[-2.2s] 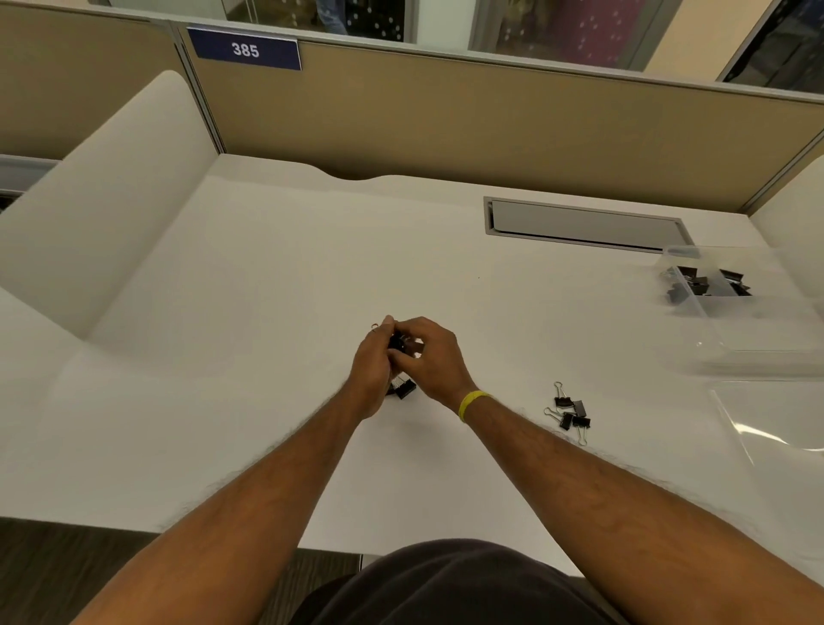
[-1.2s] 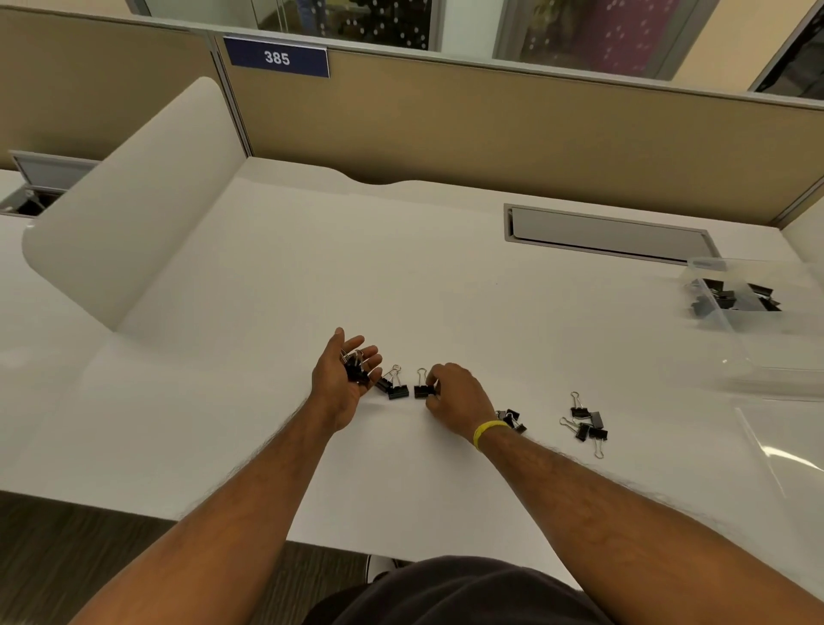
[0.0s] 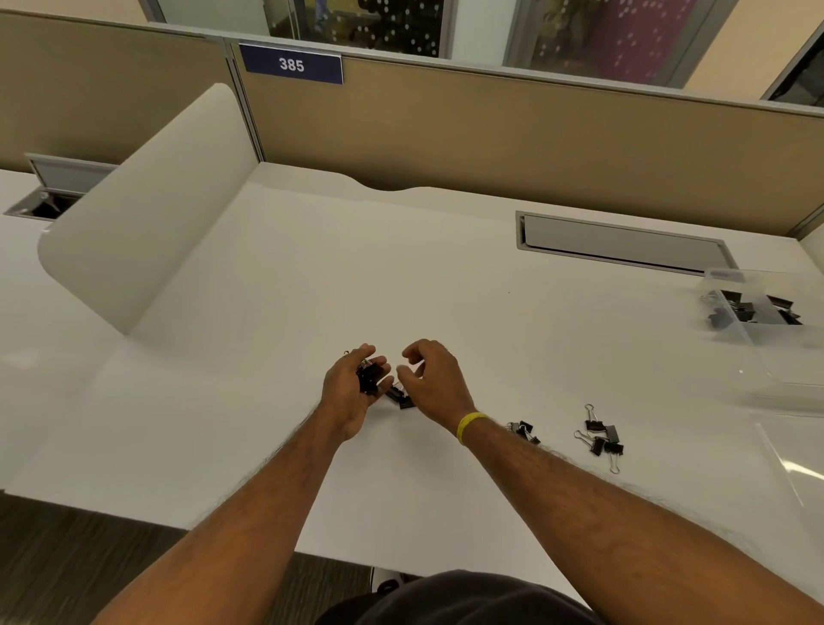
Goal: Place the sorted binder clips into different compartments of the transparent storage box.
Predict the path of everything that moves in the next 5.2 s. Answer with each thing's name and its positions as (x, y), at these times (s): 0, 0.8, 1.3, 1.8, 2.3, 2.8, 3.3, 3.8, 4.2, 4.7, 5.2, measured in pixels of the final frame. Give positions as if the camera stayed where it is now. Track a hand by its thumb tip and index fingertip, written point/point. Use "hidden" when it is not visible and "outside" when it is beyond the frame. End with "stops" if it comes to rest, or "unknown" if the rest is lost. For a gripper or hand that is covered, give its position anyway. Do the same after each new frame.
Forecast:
bunch of medium black binder clips: (369, 376) (346, 393) (384, 395) (449, 372) (587, 381) (688, 396) (790, 371) outside outside outside outside
left hand: (372, 350)/(378, 354) (345, 366)/(352, 368) (372, 363)/(391, 375) (438, 343)/(468, 357) (598, 345)/(626, 383) (701, 353)/(695, 366) (769, 335)/(744, 331) (797, 325)/(758, 314) (788, 329)/(753, 310) (780, 334)/(747, 312) (781, 342)/(742, 319)
right hand: (399, 367)/(405, 356) (397, 399)/(399, 392) (394, 400)/(396, 387) (442, 368)/(437, 359) (590, 372)/(591, 360) (712, 385)/(704, 380) (820, 356)/outside outside outside outside (767, 352)/(759, 346)

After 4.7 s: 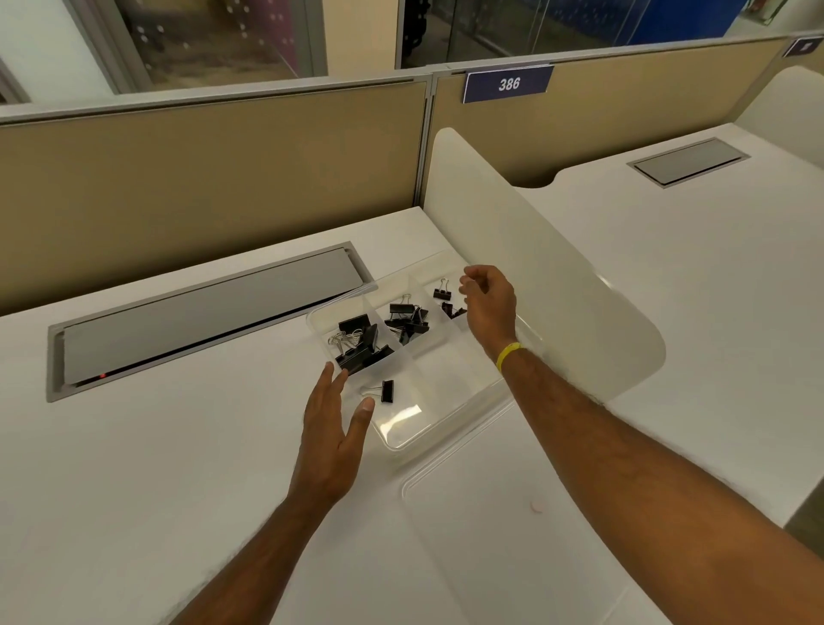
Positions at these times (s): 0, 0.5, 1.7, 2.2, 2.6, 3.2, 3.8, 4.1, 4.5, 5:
left hand: (365, 401)/(345, 366) (364, 417)/(342, 381) (355, 407)/(326, 369) (345, 421)/(315, 379) (289, 506)/(252, 438) outside outside outside outside outside
right hand: (465, 285)/(460, 278) (392, 394)/(388, 384) (449, 296)/(458, 281) (421, 328)/(445, 282) (360, 433)/(389, 361) outside/(229, 592) outside outside outside outside

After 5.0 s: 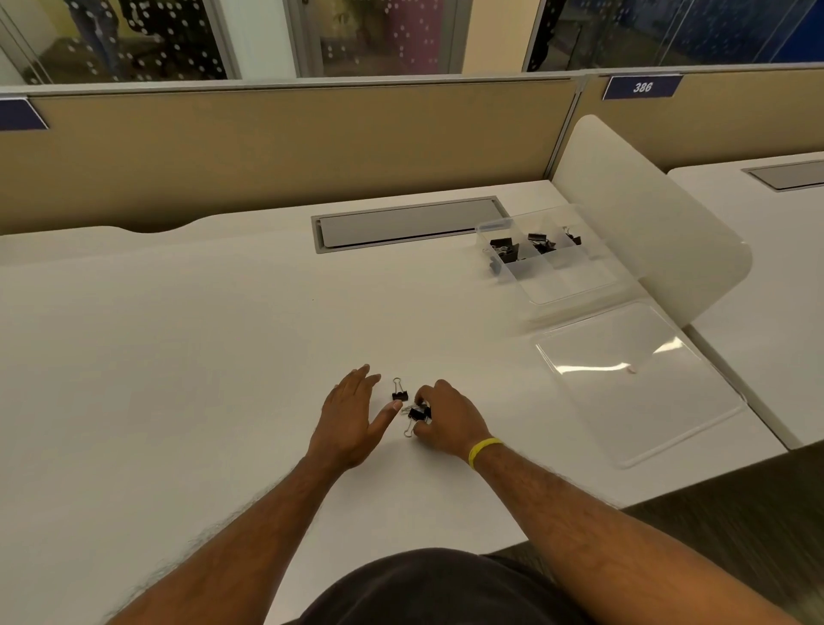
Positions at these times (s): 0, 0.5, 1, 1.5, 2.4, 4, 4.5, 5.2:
bunch of small black binder clips: (417, 411) (419, 408) (418, 418) (414, 417) (367, 392) (414, 378) (473, 335) (535, 289)
left hand: (395, 401)/(376, 374) (394, 396)/(377, 374) (399, 392)/(383, 372) (413, 364)/(425, 359) (352, 363)/(373, 372) (406, 354)/(429, 355) (525, 275)/(536, 292) (547, 237)/(547, 238)
right hand: (418, 421)/(422, 406) (419, 420)/(428, 412) (440, 420)/(434, 414) (406, 377)/(398, 379) (374, 391)/(379, 382) (423, 376)/(417, 362) unknown

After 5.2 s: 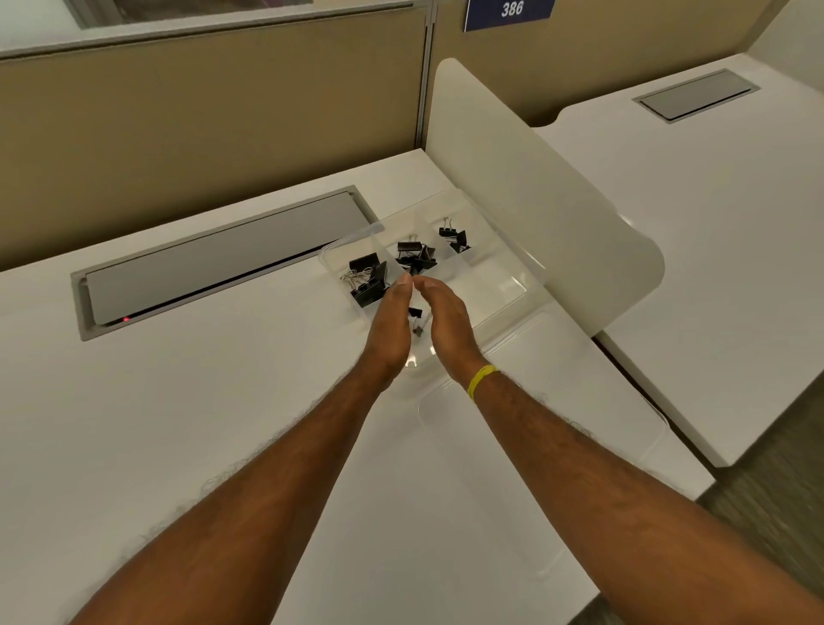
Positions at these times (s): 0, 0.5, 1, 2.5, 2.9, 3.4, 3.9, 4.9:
left hand: (401, 282)/(407, 272) (331, 340)/(339, 330) (205, 508)/(202, 462) outside outside outside outside outside/(134, 613)
right hand: (427, 287)/(410, 278) (451, 322)/(435, 310) (332, 493)/(338, 431) outside outside outside outside outside

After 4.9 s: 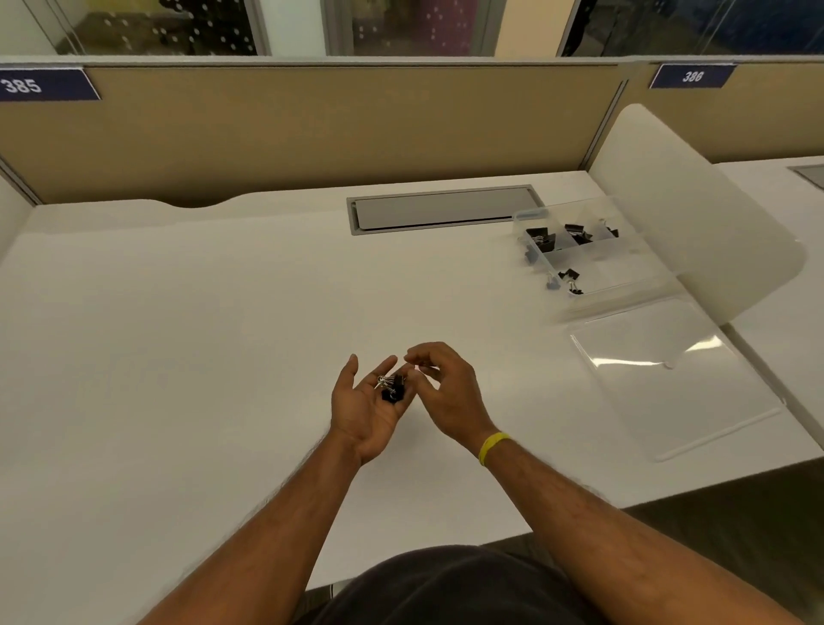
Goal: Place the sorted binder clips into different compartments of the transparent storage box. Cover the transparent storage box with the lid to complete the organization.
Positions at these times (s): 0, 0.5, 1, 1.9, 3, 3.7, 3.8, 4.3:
bunch of tiny black binder clips: (393, 388) (464, 357) (583, 296) (594, 269) stops
transparent plastic lid: (672, 372) (672, 372) (672, 372) (672, 372) (672, 372) (657, 371) (650, 371) (642, 376)
left hand: (358, 356)/(395, 363) (452, 318)/(483, 332) (590, 249)/(596, 270) (619, 212)/(607, 225) (556, 367)/(530, 332) (593, 387)/(559, 346) (599, 381)/(564, 341) (596, 360)/(556, 328)
right hand: (415, 371)/(407, 360) (495, 352)/(488, 334) (602, 283)/(593, 271) (644, 225)/(624, 227) (590, 375)/(605, 346) (630, 398)/(632, 369) (649, 385)/(647, 359) (668, 364)/(698, 335)

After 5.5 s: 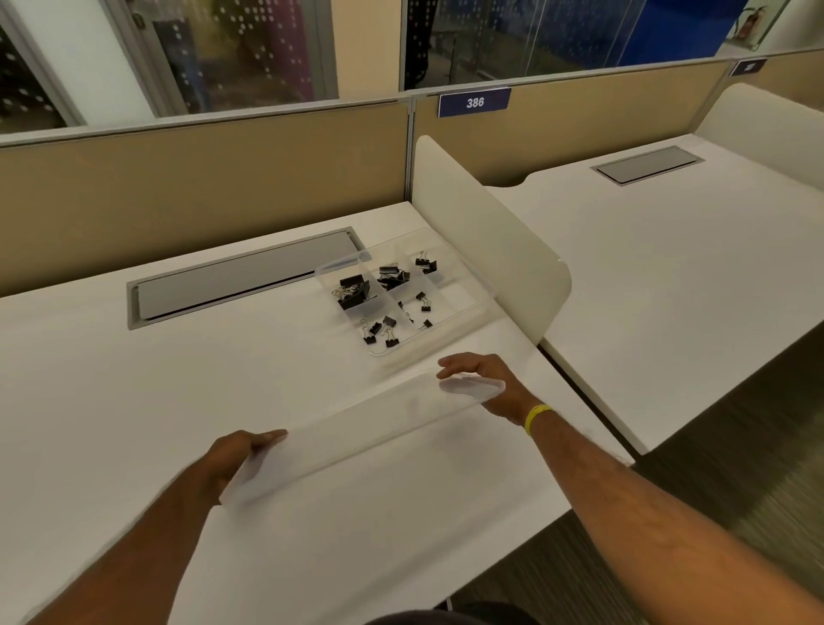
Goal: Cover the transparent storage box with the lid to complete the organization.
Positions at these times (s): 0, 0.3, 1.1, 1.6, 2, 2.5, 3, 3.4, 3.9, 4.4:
transparent plastic lid: (367, 432) (308, 388) (339, 315) (397, 291) (404, 293) stops
left hand: (268, 438)/(284, 434) (240, 425)/(248, 417) (275, 352)/(260, 350) (360, 318)/(338, 309) (375, 317)/(350, 304) (376, 304)/(341, 293) (379, 301)/(337, 283) (384, 300)/(342, 283) (391, 295)/(360, 258) (391, 295)/(362, 260)
right hand: (443, 386)/(439, 376) (390, 354)/(388, 344) (397, 280)/(405, 264) (444, 260)/(461, 248) (450, 263)/(465, 253) (455, 270)/(469, 259) (453, 273)/(462, 252) (450, 273)/(461, 255) (409, 278)/(413, 239) (416, 280)/(413, 240)

